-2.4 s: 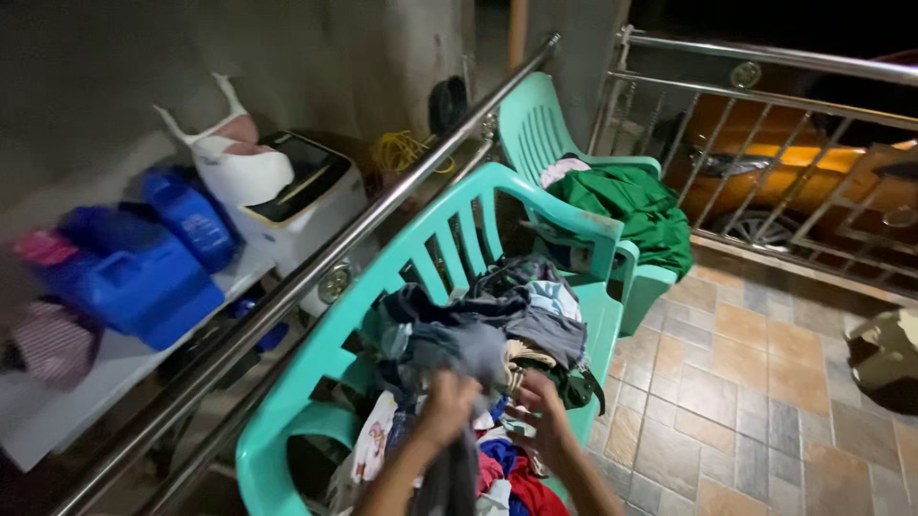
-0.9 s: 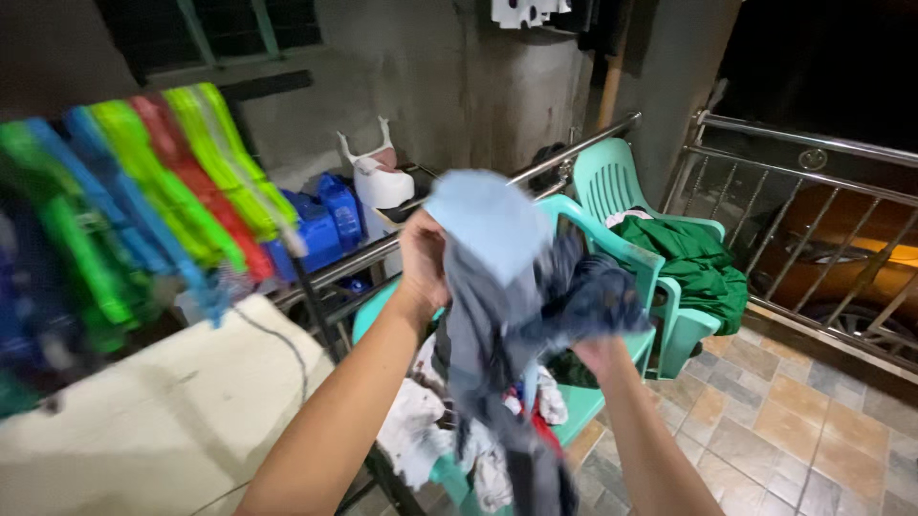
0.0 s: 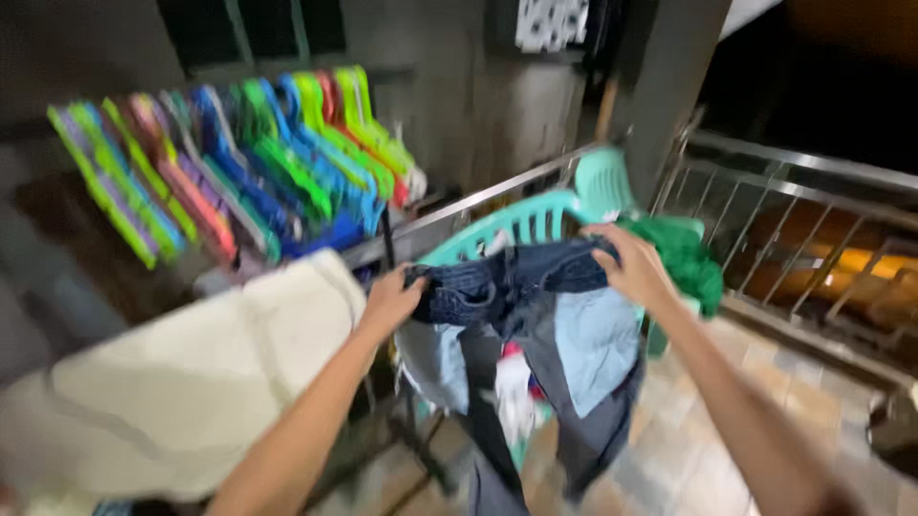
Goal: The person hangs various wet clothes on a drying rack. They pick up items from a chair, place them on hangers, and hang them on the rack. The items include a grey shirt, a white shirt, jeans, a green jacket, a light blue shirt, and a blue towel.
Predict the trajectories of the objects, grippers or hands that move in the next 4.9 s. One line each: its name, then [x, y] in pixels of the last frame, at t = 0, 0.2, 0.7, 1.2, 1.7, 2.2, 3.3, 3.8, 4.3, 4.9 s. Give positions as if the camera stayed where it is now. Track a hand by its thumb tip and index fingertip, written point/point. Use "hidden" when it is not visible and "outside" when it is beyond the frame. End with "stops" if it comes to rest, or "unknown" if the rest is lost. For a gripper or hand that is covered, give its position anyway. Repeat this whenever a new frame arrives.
blue jeans, inside out: [516, 337] [494, 350] [448, 329] [418, 331] [407, 307] [423, 312] [386, 322] [363, 335] [339, 349] [330, 356]
left hand: [423, 267]/[413, 254] [383, 278]/[376, 269] [318, 292]/[340, 257] [340, 279]/[349, 244] [355, 243]/[350, 231] [352, 239]/[355, 241] [348, 238]/[341, 228] [323, 254]/[294, 229] [308, 258]/[296, 246] [298, 259]/[298, 249]
right hand: [605, 241]/[605, 220] [582, 245]/[576, 238] [533, 203]/[523, 197] [474, 206]/[465, 201] [447, 205]/[439, 195] [406, 145]/[404, 144] [372, 124]/[368, 119] [294, 180]/[301, 168] [301, 177]/[304, 164] [278, 166]/[296, 156]

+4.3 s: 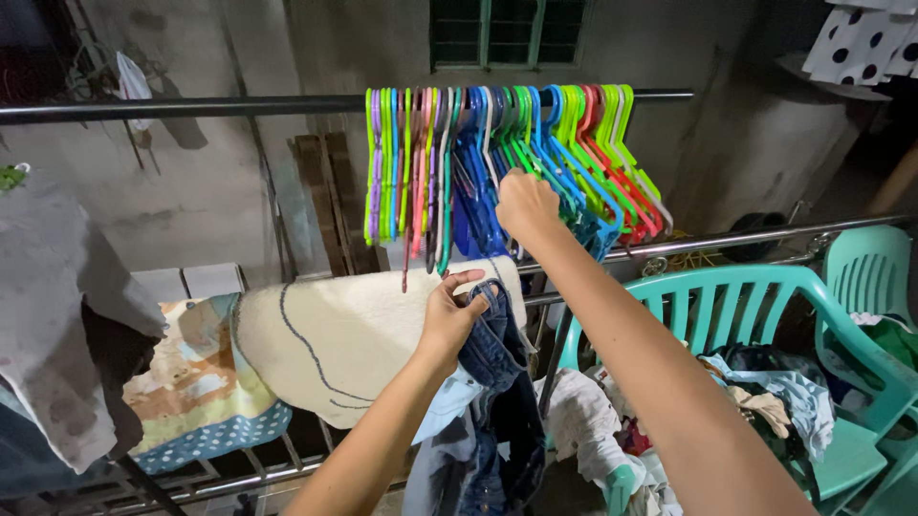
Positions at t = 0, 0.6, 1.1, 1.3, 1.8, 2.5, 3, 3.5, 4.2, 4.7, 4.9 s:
blue jeans, inside out: [491, 409] [479, 411] [491, 446] [502, 465] [532, 515] outside [503, 460] [462, 429] [422, 439] [489, 464] [529, 467]
white plastic hanger: [491, 158] [499, 145] [563, 317] [613, 350] [704, 445] [715, 450] [640, 399] [530, 331] [460, 316] [523, 302] [552, 295]
left hand: [491, 296]/[483, 277] [481, 294]/[483, 280] [490, 326]/[492, 310] [507, 344]/[508, 336] [530, 390]/[536, 371] [530, 394]/[562, 377] [531, 478]/[518, 461] outside/[534, 473] [520, 502]/[491, 487] outside/[582, 486] outside/[640, 489]
right hand: [509, 203]/[517, 190] [493, 189]/[513, 181] [566, 383]/[569, 364] [633, 419]/[622, 402] [770, 473]/[755, 459] [796, 454]/[757, 458] [723, 378]/[691, 417] [571, 297]/[545, 327] [479, 268]/[459, 297] [555, 263]/[531, 293] [584, 260]/[561, 291]

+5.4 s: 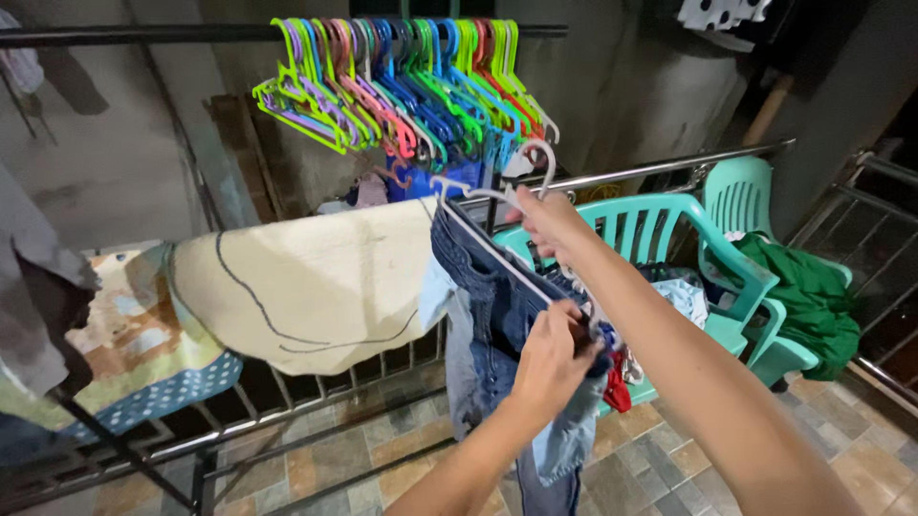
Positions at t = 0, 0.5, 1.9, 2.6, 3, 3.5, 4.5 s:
blue jeans, inside out: [502, 330] [566, 348] [252, 248] [269, 247] [307, 240] [305, 255] [273, 246]
white plastic hanger: [509, 222] [553, 228] [188, 94] [240, 98] [261, 112] [251, 116] [251, 116]
left hand: [602, 347]/[576, 313] [504, 235]/[496, 228] [195, 192]/[184, 178] [286, 229]/[288, 216] [290, 222]/[292, 212] [223, 211]/[191, 206] [289, 270]/[258, 251]
right hand: [521, 191]/[515, 222] [542, 202]/[543, 229] [245, 106]/[236, 116] [301, 123]/[301, 133] [333, 122]/[340, 126] [350, 256]/[367, 247] [364, 286]/[384, 273]

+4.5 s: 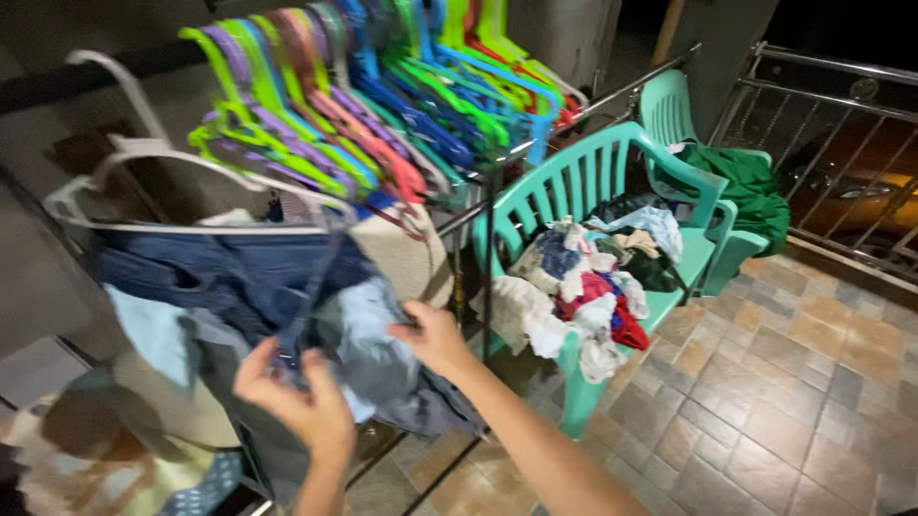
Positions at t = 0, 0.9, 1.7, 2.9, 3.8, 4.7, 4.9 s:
green varsity jacket with cream sleeves: [641, 258] [641, 258] [641, 258] [641, 258] [638, 256] [666, 93] [674, 60]
olive green garment: hidden [635, 223] [590, 251] [600, 152] [595, 210] stops
left hand: [312, 355]/[266, 347] [603, 290]/[600, 271] [570, 267]/[570, 259] [567, 153]/[562, 165] [586, 259]/[582, 255] [625, 85]/[612, 93] [645, 19]/[639, 19]
right hand: [386, 330]/[401, 308] [659, 288]/[653, 279] [596, 256]/[597, 254] [644, 125]/[641, 132] [612, 253]/[614, 252] [696, 2]/outside [752, 1]/outside

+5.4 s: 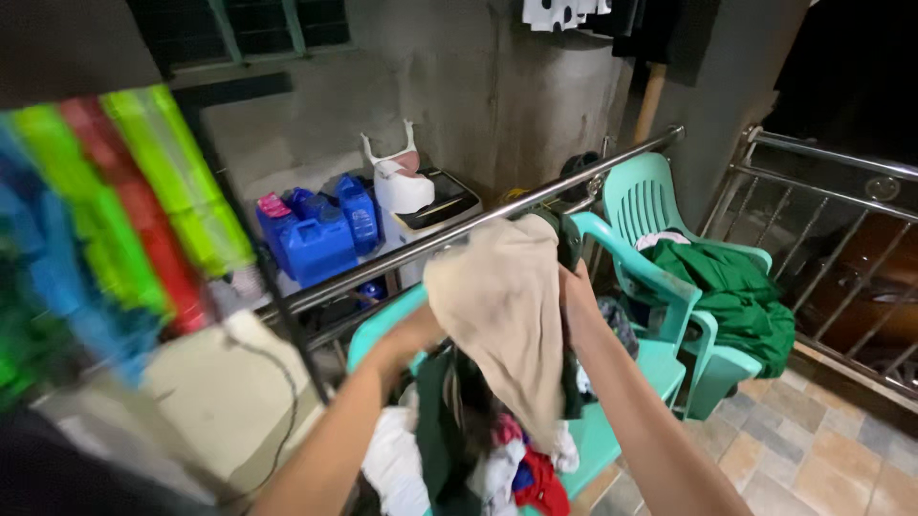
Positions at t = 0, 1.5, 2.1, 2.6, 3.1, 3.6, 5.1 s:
white plastic hanger: hidden [225, 212] [225, 212] [225, 212] [223, 181] [188, 199] [449, 368]
green varsity jacket with cream sleeves: [495, 337] outside outside [224, 502] [200, 484] [207, 498] outside
left hand: [476, 308]/[470, 272] outside/[243, 511] outside/[188, 511] [62, 469]/[92, 455] [91, 449]/[122, 432] [132, 441]/[146, 429] [343, 419]/[356, 408]
right hand: [548, 260]/[543, 251] [516, 410]/[509, 372] [444, 374]/[437, 368] [273, 270]/[295, 264] [266, 213]/[296, 220] [245, 239]/[273, 243] [625, 442]/[613, 432]

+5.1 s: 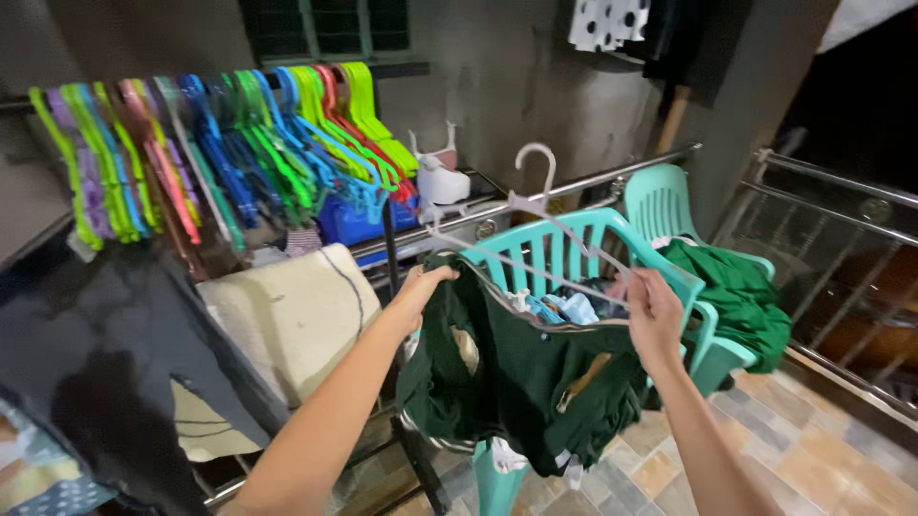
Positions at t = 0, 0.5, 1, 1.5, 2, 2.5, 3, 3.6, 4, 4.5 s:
white plastic hanger: [531, 236] [526, 318] [528, 280] [533, 274] [483, 288] [460, 287] [472, 243] [515, 236] [517, 249] [428, 260]
green varsity jacket with cream sleeves: [516, 373] [502, 398] [519, 363] [515, 381] [476, 366] [468, 351] [487, 340] [516, 344] [505, 350] [440, 366]
left hand: [456, 273]/[458, 276] [441, 291]/[436, 284] [454, 271]/[438, 266] [473, 275]/[452, 246] [413, 281]/[415, 251] [397, 295]/[414, 260] [405, 269]/[415, 235] [447, 264]/[443, 251] [458, 254]/[453, 243] [339, 292]/[328, 270]
right hand: [633, 280]/[627, 280] [654, 293]/[643, 306] [648, 293]/[646, 291] [634, 288]/[623, 299] [578, 350]/[571, 321] [583, 260]/[577, 260] [539, 270]/[542, 245] [584, 257]/[597, 243] [577, 272]/[585, 254] [479, 269]/[484, 256]

